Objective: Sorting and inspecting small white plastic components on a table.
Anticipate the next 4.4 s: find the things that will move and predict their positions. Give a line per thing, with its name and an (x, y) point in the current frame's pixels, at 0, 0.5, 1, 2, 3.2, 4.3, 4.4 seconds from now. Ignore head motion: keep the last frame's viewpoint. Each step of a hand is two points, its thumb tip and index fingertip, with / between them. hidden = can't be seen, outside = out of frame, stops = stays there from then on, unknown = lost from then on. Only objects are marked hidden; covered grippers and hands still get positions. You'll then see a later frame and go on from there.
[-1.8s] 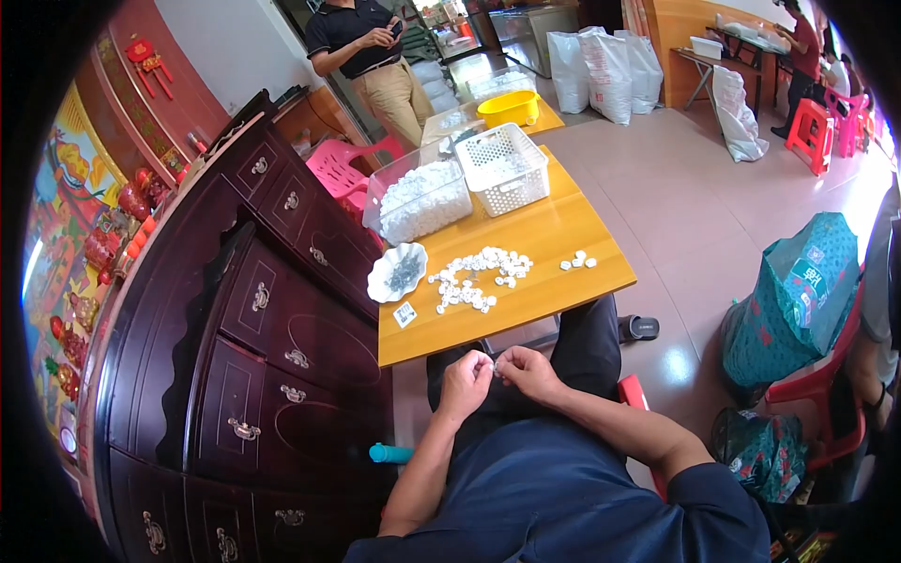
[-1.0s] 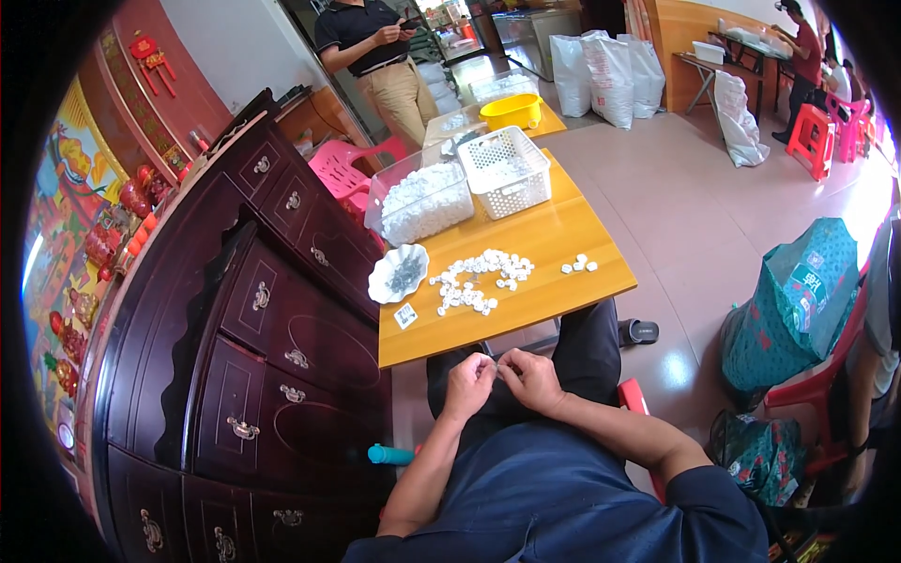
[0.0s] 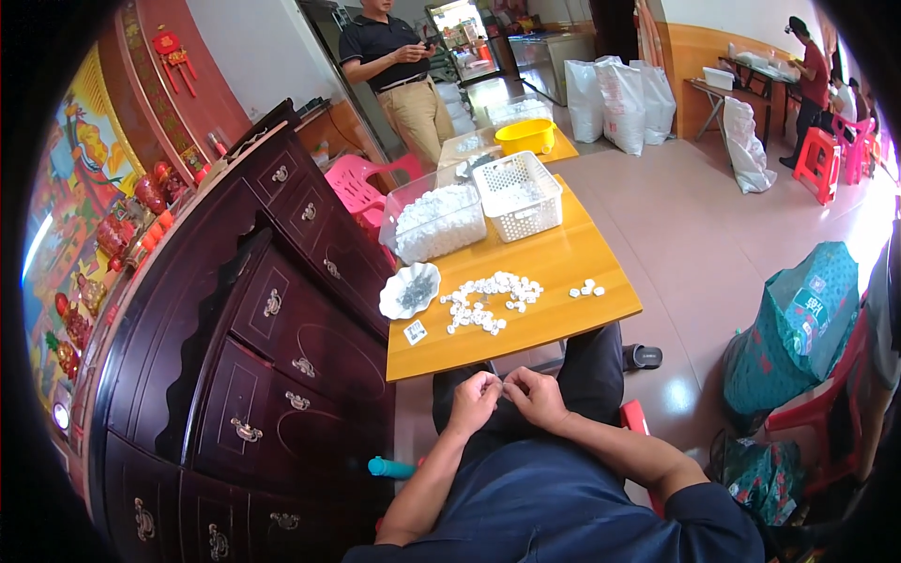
white plastic piece with metal pins: (504, 386) (504, 384) (504, 381) (505, 381) (513, 374) (531, 361) (531, 360)
left hand: (499, 382)/(500, 386) (499, 382)/(499, 385) (498, 381)/(500, 382) (499, 380)/(500, 382) (537, 436)/(533, 429) (503, 305)/(504, 303) (509, 308)/(507, 308)
right hand: (507, 385)/(512, 382) (507, 385)/(512, 382) (508, 382)/(511, 382) (507, 381)/(511, 383) (515, 367)/(515, 373) (535, 360)/(532, 364) (535, 359)/(532, 364)

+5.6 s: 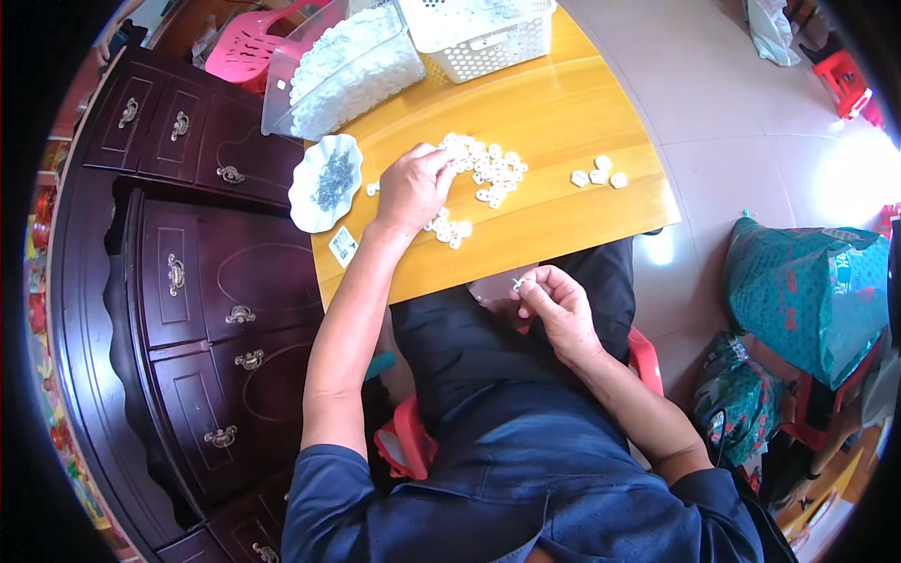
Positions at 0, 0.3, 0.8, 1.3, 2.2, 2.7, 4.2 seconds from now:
white plastic piece with metal pins: (520, 284) (522, 283) (521, 279) (525, 277) (545, 264) (540, 263) (538, 268)
small white plastic cap: hidden hidden hidden (480, 216) (501, 261) (514, 288) (516, 282)
left hand: (453, 168)/(454, 161) (460, 168)/(462, 159) (458, 170)/(449, 165) (480, 219)/(483, 212) (561, 321)/(562, 307) (511, 287)/(520, 278) (513, 278)/(517, 271)
right hand: (527, 282)/(521, 287) (528, 280)/(523, 285) (524, 280)/(520, 286) (531, 274)/(529, 278) (551, 261)/(544, 264) (549, 262)/(542, 265) (544, 268)/(539, 270)

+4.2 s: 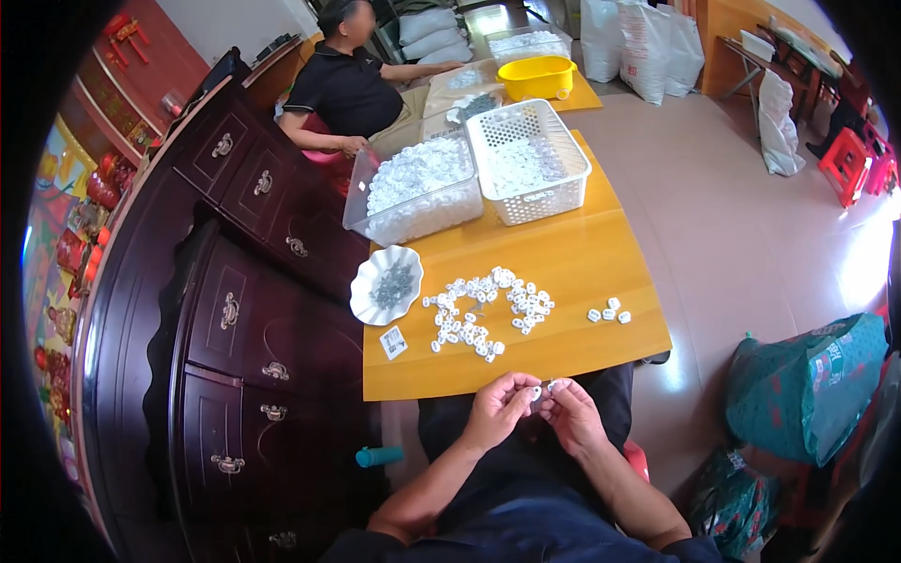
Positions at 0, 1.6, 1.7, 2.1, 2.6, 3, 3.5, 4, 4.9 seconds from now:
left hand: (533, 389)/(537, 384) (523, 379)/(531, 372) (524, 379)/(531, 372) (564, 417)/(564, 410) (563, 439)/(564, 430) (525, 398)/(527, 385) (523, 383)/(527, 373) (526, 386)/(530, 374) (531, 385)/(540, 377)

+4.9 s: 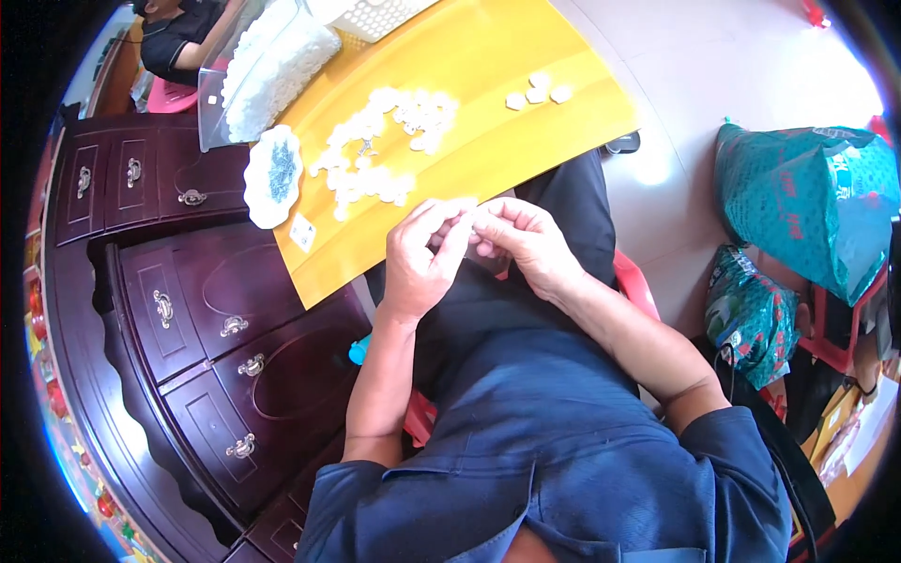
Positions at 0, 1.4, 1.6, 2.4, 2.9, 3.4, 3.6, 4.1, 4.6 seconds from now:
white plastic piece with metal pins: (474, 215) (484, 217) (484, 217) (496, 208) (497, 145) (540, 114) stops
small white plastic cap: (467, 215) (477, 221) (478, 221) (493, 209) (497, 145) (540, 114) stops
left hand: (462, 221)/(470, 207) (481, 223)/(482, 202) (480, 221)/(482, 200) (491, 215)/(497, 194) (499, 148)/(496, 142) (457, 143)/(456, 136) (379, 150)/(379, 148) (383, 138)/(382, 135) (380, 134)/(377, 133)
right hand: (480, 214)/(474, 218) (494, 208)/(486, 218) (495, 209)/(487, 218) (507, 201)/(496, 209) (515, 196)/(496, 200) (522, 194)/(505, 204) (521, 195)/(503, 206) (518, 196)/(501, 209) (511, 201)/(494, 213)

